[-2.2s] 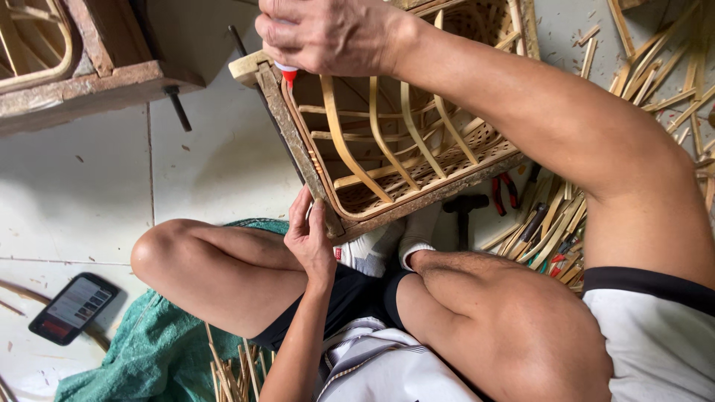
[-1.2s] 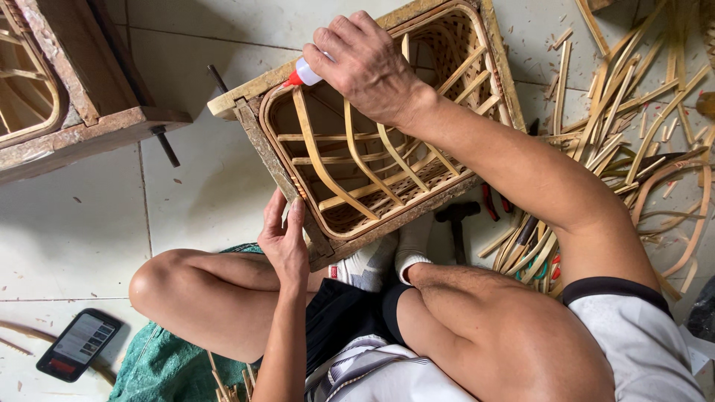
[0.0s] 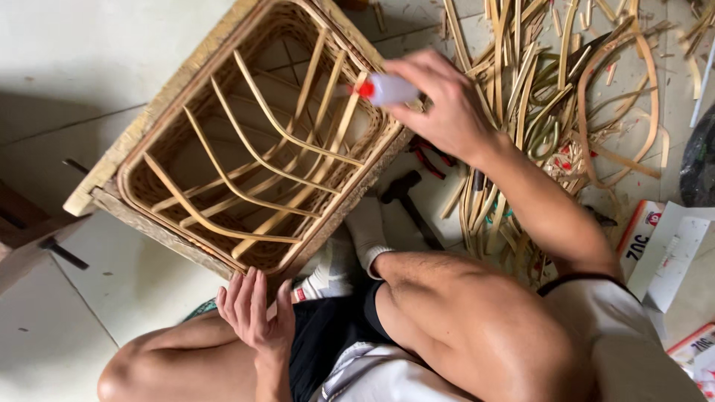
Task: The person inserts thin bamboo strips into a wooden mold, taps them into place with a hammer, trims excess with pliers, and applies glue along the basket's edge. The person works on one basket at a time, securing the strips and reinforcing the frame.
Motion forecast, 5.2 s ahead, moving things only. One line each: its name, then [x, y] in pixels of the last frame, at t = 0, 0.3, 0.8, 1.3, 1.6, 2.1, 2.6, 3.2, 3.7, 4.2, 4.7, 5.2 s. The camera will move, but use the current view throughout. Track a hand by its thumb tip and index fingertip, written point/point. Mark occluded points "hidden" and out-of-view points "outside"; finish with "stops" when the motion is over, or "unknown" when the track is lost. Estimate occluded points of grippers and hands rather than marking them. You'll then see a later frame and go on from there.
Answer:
small glue bottle with red nozzle: [387, 89] [396, 165] [383, 166] [423, 133] [417, 136] [430, 117] [412, 114] [403, 92] [427, 111] [379, 56] [462, 3] [424, 0]
left hand: [282, 278]/[257, 270] [296, 276]/[275, 263] [294, 275]/[288, 260] [289, 277]/[285, 263] [292, 278]/[285, 263] [291, 279]/[283, 265] [294, 276]/[274, 263] [296, 278]/[276, 263] [297, 277]/[277, 262] [300, 273]/[280, 261] [251, 300]/[225, 289] outside
right hand: [386, 106]/[388, 70] [408, 170]/[401, 149] [399, 159]/[383, 151] [432, 132]/[429, 117] [432, 132]/[424, 121] [443, 107]/[441, 100] [408, 131]/[417, 115] [399, 109]/[412, 100] [422, 126]/[435, 114] [377, 74]/[393, 61] [446, 15]/outside outside

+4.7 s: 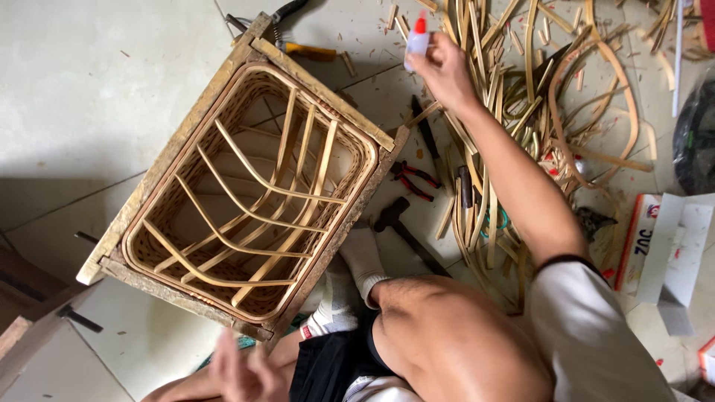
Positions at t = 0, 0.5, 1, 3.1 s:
small glue bottle with red nozzle: [417, 42] [379, 47] stops
left hand: [254, 343]/[227, 335] outside unknown
right hand: [404, 54]/[411, 40] [368, 44]/[377, 23] [442, 106]/[425, 95] [283, 65]/[279, 30]

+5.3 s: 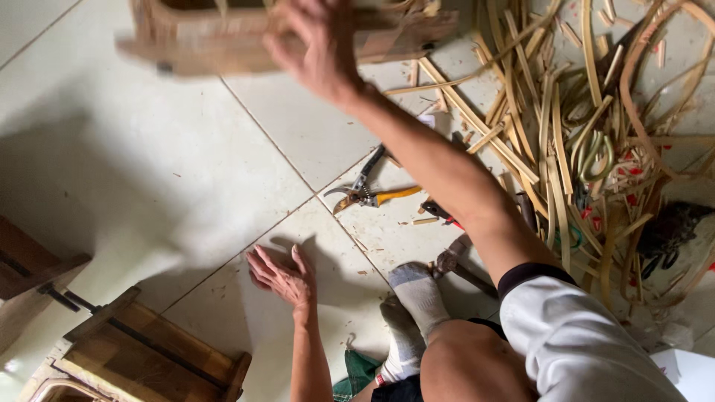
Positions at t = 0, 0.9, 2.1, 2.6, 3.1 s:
reddish wooden mold with woven basket: [285, 28] [235, 140] [268, 227] [236, 213] [269, 220]
pruning shears with black and yellow handles: [364, 194] [376, 199] [402, 211] stops
left hand: [295, 243]/[251, 243] [278, 228]/[254, 230] [273, 329]/[240, 346] [204, 320]/[199, 332] [255, 331]/[233, 333]
right hand: [257, 57]/[274, 38] [400, 207]/[385, 208] unknown

